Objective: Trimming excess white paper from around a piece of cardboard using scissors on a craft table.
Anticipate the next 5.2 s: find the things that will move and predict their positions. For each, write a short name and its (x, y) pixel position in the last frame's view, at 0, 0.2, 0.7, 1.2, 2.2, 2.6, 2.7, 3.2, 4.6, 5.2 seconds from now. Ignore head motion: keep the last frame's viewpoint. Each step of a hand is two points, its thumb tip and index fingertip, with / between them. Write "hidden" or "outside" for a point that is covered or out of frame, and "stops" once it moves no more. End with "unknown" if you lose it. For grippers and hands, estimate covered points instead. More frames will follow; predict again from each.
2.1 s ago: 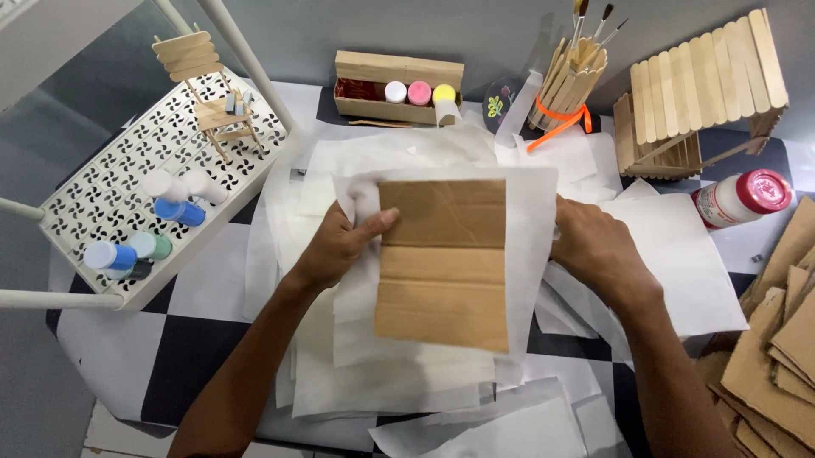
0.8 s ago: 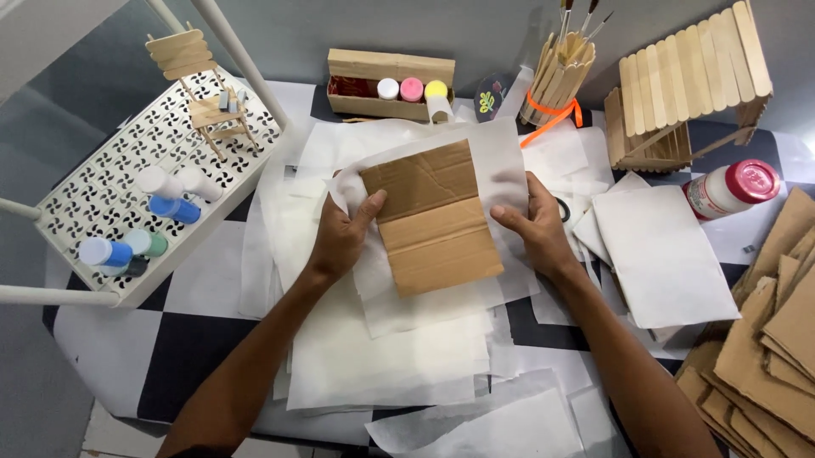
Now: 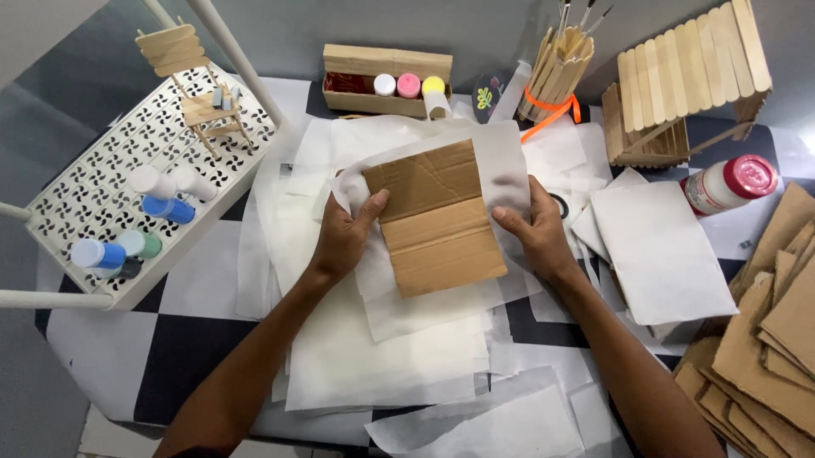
brown cardboard piece: (433, 219) (433, 219) (435, 220) (436, 217) (440, 205) (443, 211) (444, 213) (445, 216) (430, 206) (428, 202)
white paper sheet: (437, 226) (437, 227) (438, 227) (439, 225) (442, 214) (443, 217) (443, 215) (444, 221) (430, 210) (429, 203)
left hand: (391, 187)/(378, 159) (393, 186)/(379, 158) (395, 186)/(381, 156) (399, 180)/(389, 166) (417, 202)/(401, 202) (424, 204)/(393, 197) (427, 207)/(395, 200) (415, 209)/(397, 201) (381, 190)/(374, 189) (382, 185)/(376, 180)
right hand: (491, 210)/(494, 185) (484, 218)/(493, 187) (477, 225)/(491, 188) (474, 221)/(494, 181) (478, 214)/(499, 174) (480, 201)/(498, 174) (478, 201)/(497, 175) (475, 204)/(495, 176) (476, 223)/(492, 173) (476, 217)/(496, 168)

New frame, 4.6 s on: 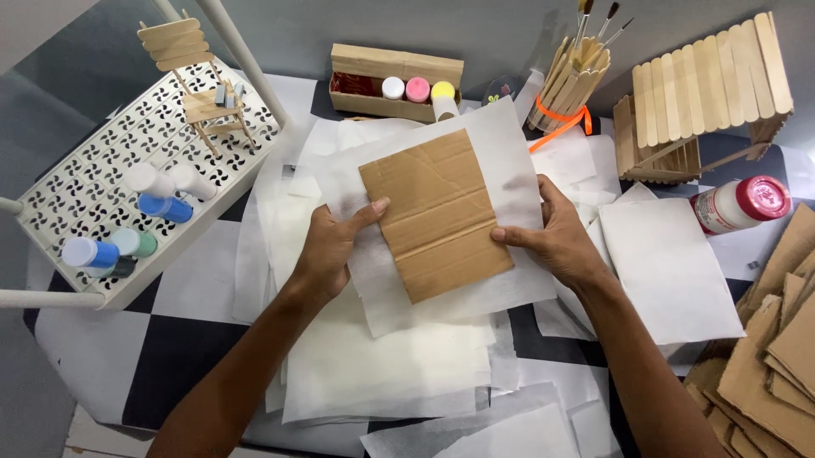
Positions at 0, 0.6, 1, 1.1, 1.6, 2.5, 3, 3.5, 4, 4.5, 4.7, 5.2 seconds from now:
brown cardboard piece: (437, 215) (435, 210) (436, 209) (436, 208) (426, 199) (426, 198) (425, 203) (419, 202) (419, 205) (421, 203) (417, 204) (412, 207)
white paper sheet: (437, 219) (437, 212) (436, 211) (436, 211) (428, 201) (432, 205) (430, 203) (437, 198) (436, 199) (438, 196) (435, 194) (428, 197)
left hand: (387, 196)/(380, 194) (389, 191)/(383, 186) (391, 190)/(387, 184) (391, 190)/(386, 185) (380, 177)/(376, 182) (376, 182)/(378, 184) (383, 187)/(382, 186) (378, 189)/(387, 198) (372, 189)/(383, 193) (381, 191)/(387, 189) (379, 188)/(383, 185) (374, 183)/(377, 182)
right hand: (484, 234)/(502, 183) (484, 228)/(506, 178) (485, 228)/(507, 178) (485, 228)/(507, 177) (485, 230)/(508, 171) (486, 232)/(511, 171) (488, 233)/(514, 170) (491, 231)/(520, 162) (496, 228)/(526, 160) (488, 231)/(516, 162) (490, 229)/(519, 162) (499, 218)/(524, 163)

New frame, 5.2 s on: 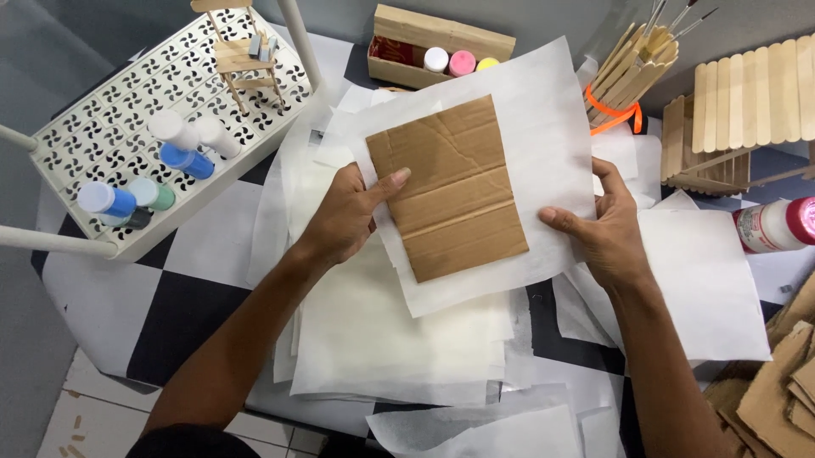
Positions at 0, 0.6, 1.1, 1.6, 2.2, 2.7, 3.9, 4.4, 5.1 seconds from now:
brown cardboard piece: (447, 188) (448, 188) (441, 211) (441, 208) (440, 202) (437, 190) (392, 146) (389, 130) (407, 136)
white paper sheet: (466, 179) (464, 173) (459, 201) (459, 199) (460, 198) (452, 185) (407, 134) (400, 120) (427, 125)
black-handled scissors: hidden (580, 208) (580, 208) (580, 208) (580, 208) (580, 208) (553, 211) (604, 190) (580, 168)
left hand: (415, 159)/(414, 158) (416, 151)/(410, 159) (412, 179)/(411, 178) (412, 181)/(408, 175) (410, 176)/(409, 172) (400, 164)/(399, 161) (353, 130)/(361, 109) (340, 122)/(345, 101) (355, 128)/(356, 113)
right hand: (538, 211)/(570, 155) (551, 192)/(601, 146) (448, 262)/(454, 208) (449, 260)/(454, 206) (451, 254)/(457, 200) (516, 206)/(521, 168) (564, 238)/(567, 203) (601, 225)/(595, 197) (527, 195)/(562, 170)

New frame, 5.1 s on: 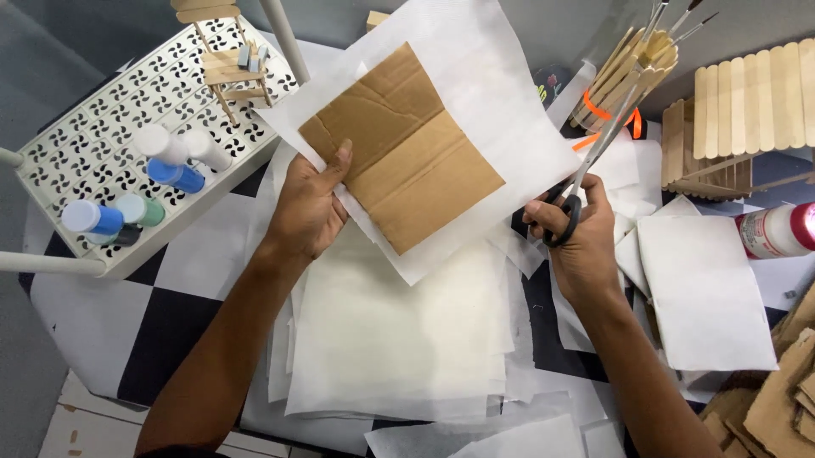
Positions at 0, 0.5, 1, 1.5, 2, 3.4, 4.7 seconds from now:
brown cardboard piece: (401, 149) (404, 152) (398, 151) (358, 115) (374, 130) stops
white paper sheet: (422, 137) (428, 139) (420, 129) (375, 100) (396, 114) stops
black-handled scissors: (579, 181) (586, 176) (575, 169) (545, 222) (538, 219) (537, 222) (526, 217)
left hand: (348, 142)/(349, 126) (350, 153)/(352, 135) (348, 136)/(350, 119) (301, 120)/(303, 95) (315, 128)/(311, 110) (321, 132)/(328, 116) (317, 123)/(316, 107)
right hand: (526, 207)/(560, 181) (528, 203)/(566, 178) (535, 197)/(558, 175) (539, 258)/(543, 235) (528, 258)/(529, 226) (531, 265)/(538, 240) (522, 266)/(524, 233)

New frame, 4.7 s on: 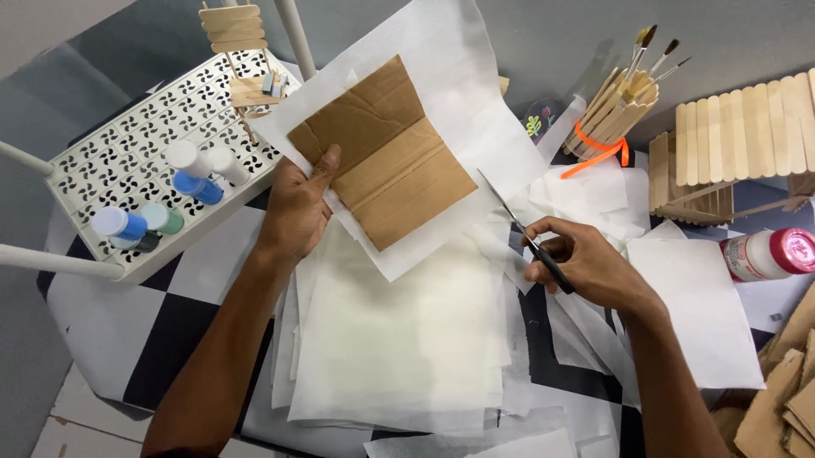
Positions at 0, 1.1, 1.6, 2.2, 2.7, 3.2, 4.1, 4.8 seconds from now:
brown cardboard piece: (383, 153) (385, 155) (390, 159) (393, 163) (399, 171) (400, 170) (411, 184) (422, 195)
white paper sheet: (402, 137) (404, 136) (410, 140) (410, 139) (418, 145) (416, 147) (427, 157) (434, 166)
left hand: (336, 142)/(335, 128) (337, 142)/(338, 128) (338, 148)/(345, 136) (347, 146)/(356, 140) (355, 153)/(359, 137) (359, 155)/(358, 128) (370, 165)/(374, 153) (378, 179)/(378, 166)

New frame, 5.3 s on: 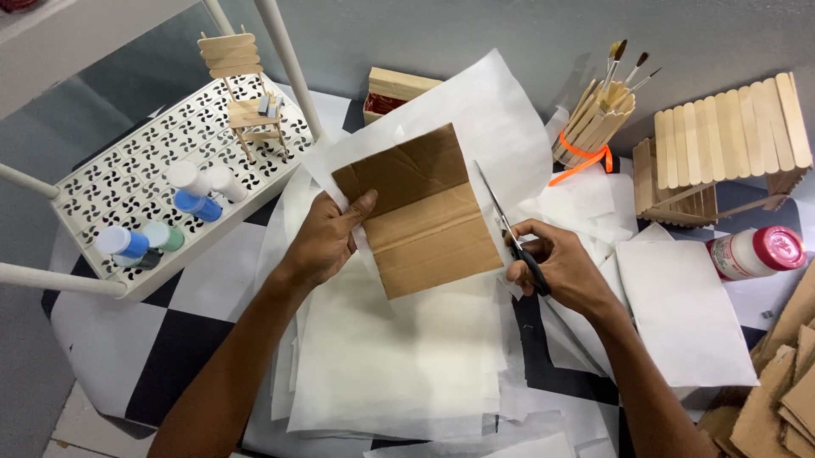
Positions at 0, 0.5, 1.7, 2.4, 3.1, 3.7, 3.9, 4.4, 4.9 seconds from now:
brown cardboard piece: (418, 211) (422, 219) (429, 229) (436, 244) (439, 253) (442, 260) (444, 269) (404, 198) (434, 230)
white paper sheet: (430, 182) (437, 188) (445, 197) (451, 211) (447, 223) (439, 232) (438, 247) (397, 190) (423, 209)
black-handled scissors: (511, 232) (511, 231) (510, 228) (513, 227) (519, 227) (521, 226) (523, 226) (529, 209) (528, 224)
left hand: (380, 187)/(385, 180) (389, 184)/(398, 189) (398, 204)/(406, 179) (397, 217)/(409, 214) (399, 224)/(409, 226) (408, 226)/(418, 227) (409, 228)/(420, 226) (371, 171)/(373, 153) (389, 193)/(398, 178)
right hand: (500, 277)/(503, 248) (499, 276)/(503, 246) (496, 271)/(503, 244) (500, 266)/(504, 236) (503, 271)/(509, 240) (504, 271)/(508, 238) (507, 269)/(511, 237) (533, 246)/(545, 205) (520, 238)/(499, 210)

